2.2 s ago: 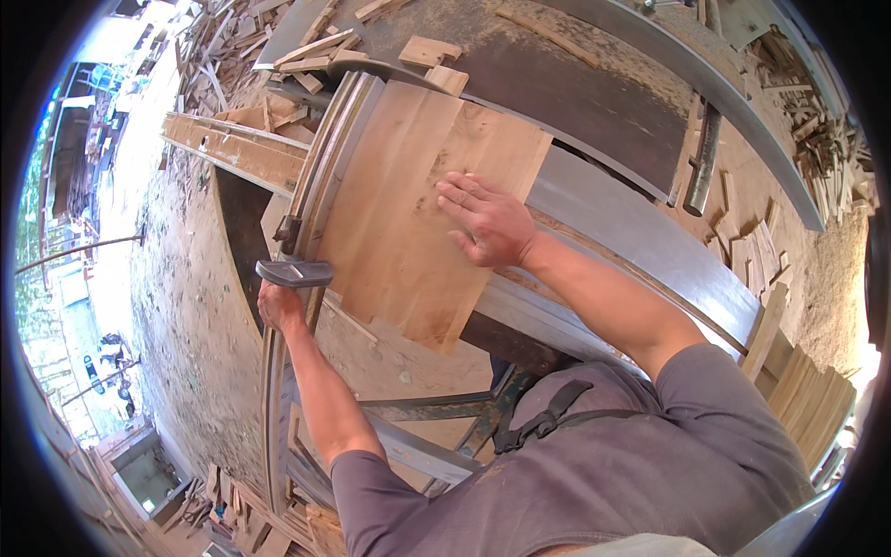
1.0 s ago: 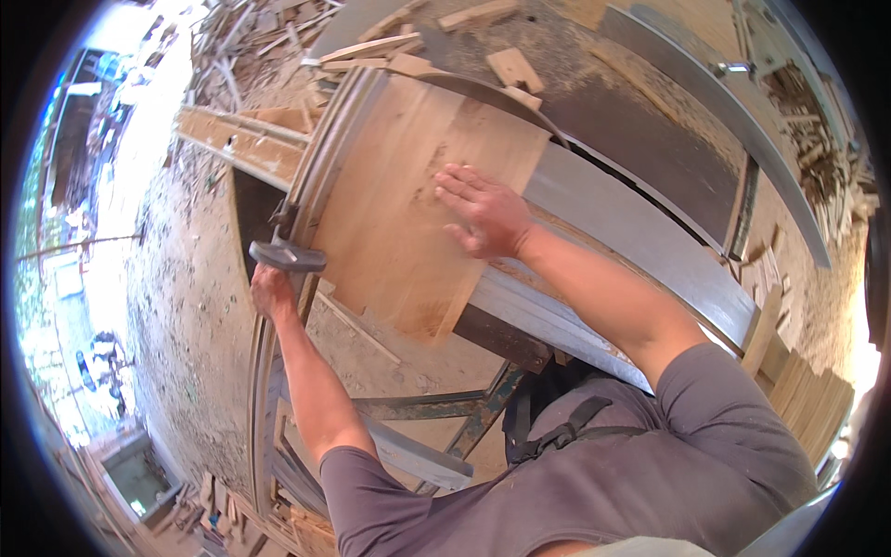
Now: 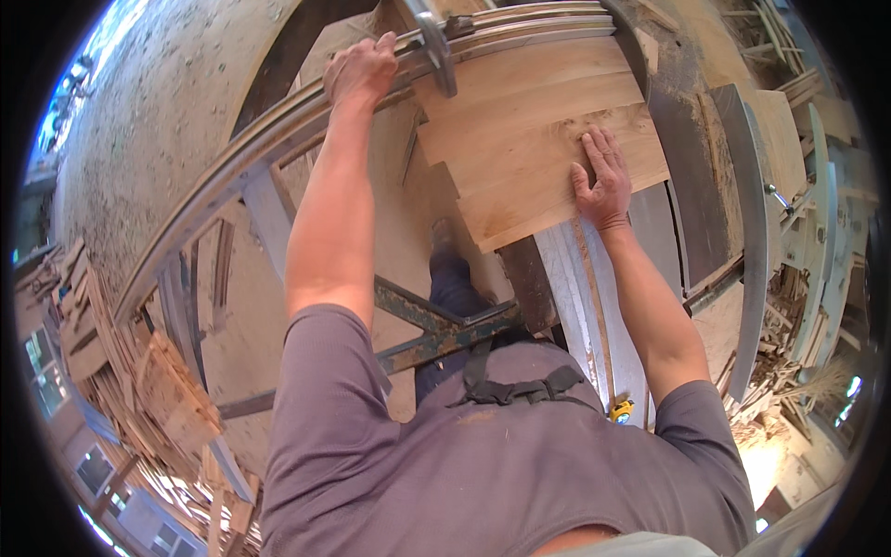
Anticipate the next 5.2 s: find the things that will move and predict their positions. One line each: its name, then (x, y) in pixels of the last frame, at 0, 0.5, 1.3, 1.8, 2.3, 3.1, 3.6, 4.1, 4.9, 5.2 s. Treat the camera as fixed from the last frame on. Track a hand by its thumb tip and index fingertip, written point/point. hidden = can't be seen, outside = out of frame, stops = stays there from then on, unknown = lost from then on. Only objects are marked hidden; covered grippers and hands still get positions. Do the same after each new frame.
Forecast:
light glued wooden panel: (536, 136) (537, 138) (615, 242) (580, 213) (452, 185) (460, 184) (551, 232) (571, 242) (542, 262) (541, 260)
sliding saw carriage with metal fence: (355, 86) (317, 93) stops
left hand: (389, 37)/(375, 52) (470, 188)/(457, 175) (492, 342)/(471, 309) (450, 341)/(435, 318) (328, 311)/(311, 279) (363, 325)/(338, 301) (448, 375)/(427, 351) (463, 384)/(449, 360) (473, 357)/(450, 331) (478, 356)/(457, 327)
right hand: (578, 165)/(586, 136) (590, 179)/(603, 154) (615, 281)/(601, 267) (582, 273)/(569, 226) (504, 279)/(497, 248) (493, 268)/(491, 239) (558, 251)/(555, 207) (548, 273)/(562, 209) (564, 277)/(573, 209) (527, 295)/(556, 218)

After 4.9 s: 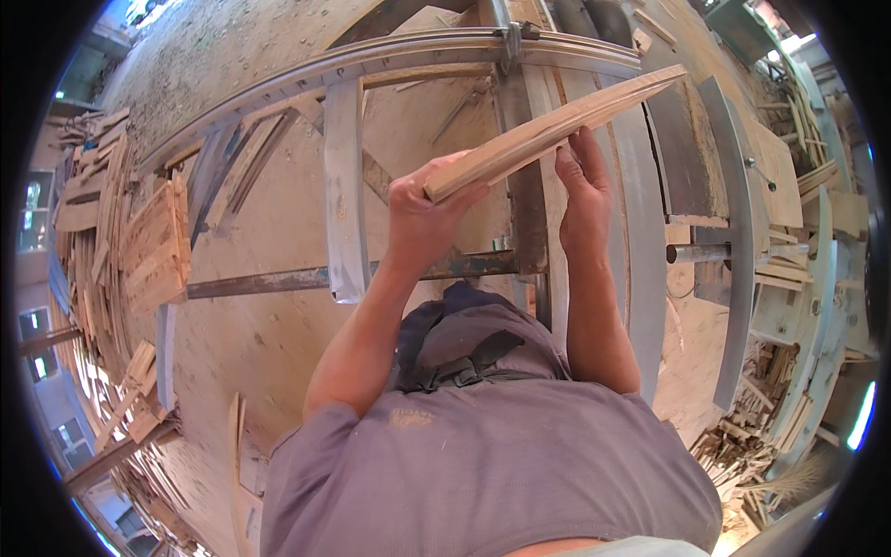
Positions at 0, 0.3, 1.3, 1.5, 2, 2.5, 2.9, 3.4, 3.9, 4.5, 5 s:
light glued wooden panel: (550, 132) (549, 126) (497, 264) (480, 278) (393, 276) (278, 271) (217, 218) (261, 157) (280, 135) (271, 139) (216, 166)
knotty glued wooden panel: (156, 248) (156, 248) (156, 248) (156, 248) (156, 248) (156, 248) (156, 248) (156, 248) (160, 258) (164, 265) (171, 307)
stack of wooden panels: hidden hidden hidden hidden (160, 258) (160, 258) (160, 258) (160, 258) (162, 260) (166, 265) (174, 303)
left hand: (483, 188)/(472, 159) (488, 179)/(479, 152) (471, 353)/(497, 345) (437, 359)/(454, 353) (352, 374)/(331, 351) (254, 329)/(266, 315) (215, 273)/(224, 262) (185, 279)/(200, 276) (171, 283)/(182, 276) (172, 304)/(182, 295) (180, 368)/(189, 356)
right hand: (564, 149)/(578, 129) (534, 163)/(565, 131) (525, 333)/(531, 300) (505, 364)/(519, 321) (463, 350)/(451, 306) (369, 319)/(354, 283) (290, 299)/(281, 261) (297, 234)/(306, 205) (322, 200)/(329, 175) (306, 205)/(314, 179) (242, 207)/(251, 182)

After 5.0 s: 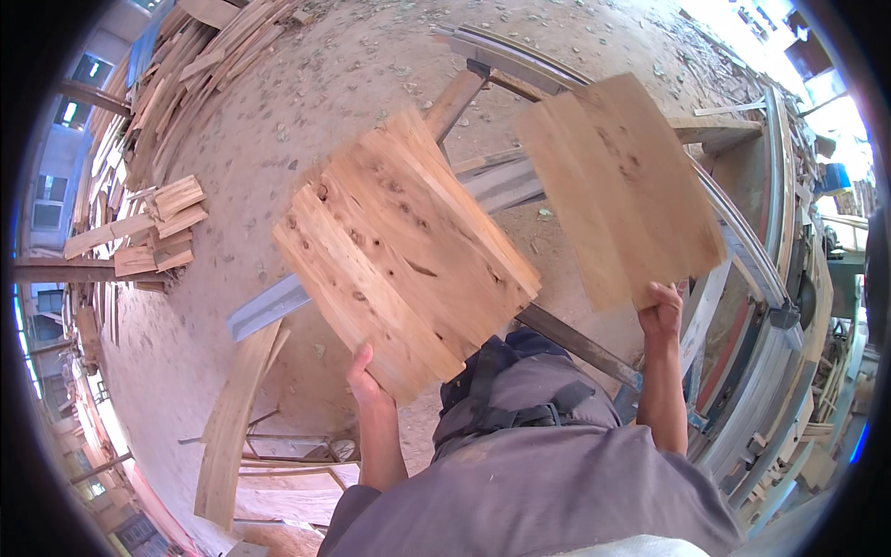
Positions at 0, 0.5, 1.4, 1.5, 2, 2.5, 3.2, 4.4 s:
light glued wooden panel: (622, 191) (522, 139) (529, 181) (535, 180) (595, 189) (603, 195) (439, 175) (453, 181)
knotty glued wooden panel: (404, 258) (400, 268) (398, 271) (398, 271) (398, 271) (400, 261) (375, 356) (386, 301)
stack of wooden panels: (411, 255) (407, 264) (404, 267) (404, 267) (405, 266) (406, 256) (384, 347) (396, 291)
left hand: (367, 348)/(369, 326) (375, 369)/(376, 342) (375, 368)/(376, 340) (374, 365)/(377, 341) (359, 350)/(366, 332) (398, 340)/(373, 322) (377, 438)/(366, 417) (349, 397)/(342, 368)
right hand: (654, 287)/(651, 256) (583, 209)/(574, 185) (583, 265)/(578, 243) (592, 268)/(587, 244) (645, 288)/(643, 263) (641, 283)/(638, 258) (538, 196)/(526, 187) (475, 323)/(479, 312)

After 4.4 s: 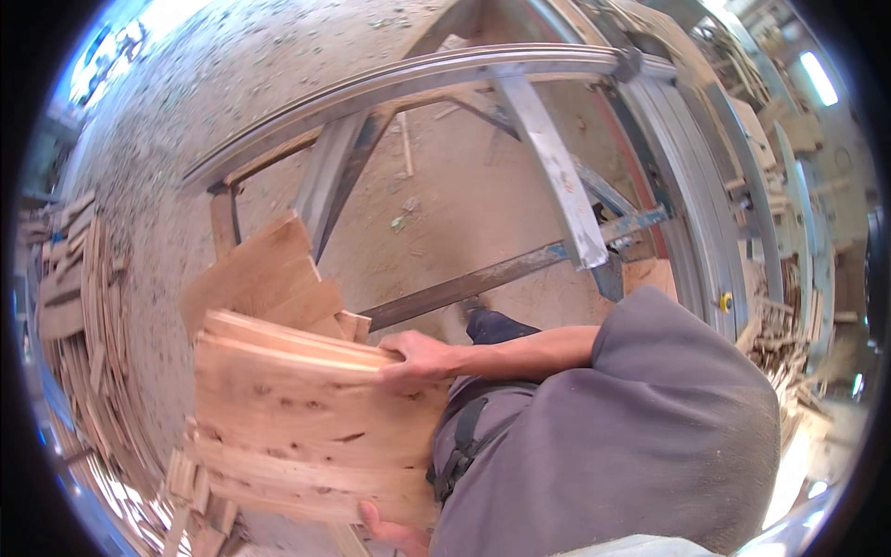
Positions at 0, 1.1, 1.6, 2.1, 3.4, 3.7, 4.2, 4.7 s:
knotty glued wooden panel: (313, 425) (553, 187) (561, 198) (559, 208) (670, 156) (669, 159) (668, 150) (668, 144)
stack of wooden panels: (313, 411) (547, 188) (551, 200) (545, 209) (571, 147) stops
left hand: (368, 504)/(350, 487) (534, 224)/(521, 226) (542, 233)/(522, 237) (547, 251)/(482, 248) (639, 176)/(626, 163) (637, 178)/(624, 168) (632, 165)/(632, 165) (624, 161)/(614, 161)
right hand: (379, 377)/(384, 361) (619, 196)/(602, 199) (621, 204)/(603, 209) (620, 228)/(607, 216) (695, 205)/(693, 187) (682, 212)/(685, 186) (683, 198)/(684, 171) unknown

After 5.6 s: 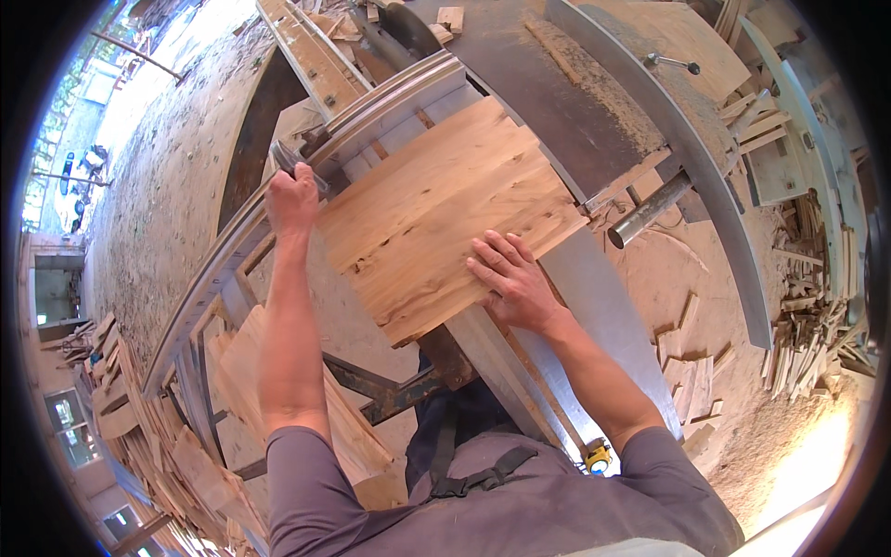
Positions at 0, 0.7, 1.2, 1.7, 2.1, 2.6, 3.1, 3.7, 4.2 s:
knotty glued wooden panel: (445, 216) (440, 191) (434, 191) (430, 189) (430, 187) (428, 182) stops
sliding saw carriage with metal fence: (271, 202) (267, 208) (267, 208) (267, 208) (263, 209) (259, 201) (257, 201) (252, 200) (249, 195)
left hand: (302, 163)/(298, 185) (347, 229)/(341, 224) (345, 233)/(345, 227) (345, 233)/(343, 225) (274, 175)/(259, 175) (280, 165)/(267, 168) (274, 163)/(259, 165) (269, 163)/(250, 161) (270, 161)/(246, 157)
right hand: (485, 299)/(472, 262) (467, 267)/(456, 227) (464, 271)/(456, 230) (463, 268)/(453, 230) (456, 270)/(450, 208) (448, 264)/(445, 204) stops

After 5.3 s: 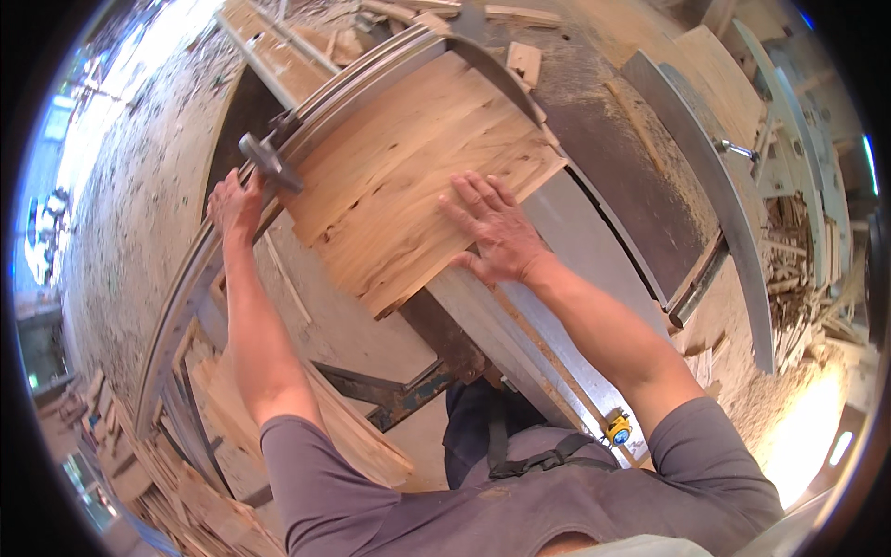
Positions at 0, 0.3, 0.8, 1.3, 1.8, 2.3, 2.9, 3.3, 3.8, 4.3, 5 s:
knotty glued wooden panel: (422, 178) (409, 177) (430, 203) (454, 218) (456, 217) (453, 214) (450, 202) (449, 203) (443, 201) (438, 207) (444, 200)
sliding saw carriage with metal fence: (234, 209) (229, 213) (246, 256) (246, 256) (246, 256) (254, 249) (258, 229) (256, 232) (251, 232) (253, 232) (259, 221)
left hand: (259, 170)/(232, 169) (267, 154)/(234, 148) (371, 254)/(354, 250) (393, 282)/(387, 277) (394, 276)/(391, 277) (267, 204)/(248, 200) (277, 184)/(257, 189) (279, 181)/(258, 191) (283, 177)/(262, 186) (290, 177)/(269, 187) (283, 182)/(265, 189)
right hand: (454, 256)/(445, 197) (456, 250)/(449, 185) (480, 275)/(476, 214) (495, 301)/(495, 244) (499, 296)/(494, 242) (490, 303)/(481, 241) (480, 290)/(473, 229) (484, 289)/(474, 227) (489, 286)/(476, 226) (525, 271)/(519, 237) (480, 230)/(481, 181)

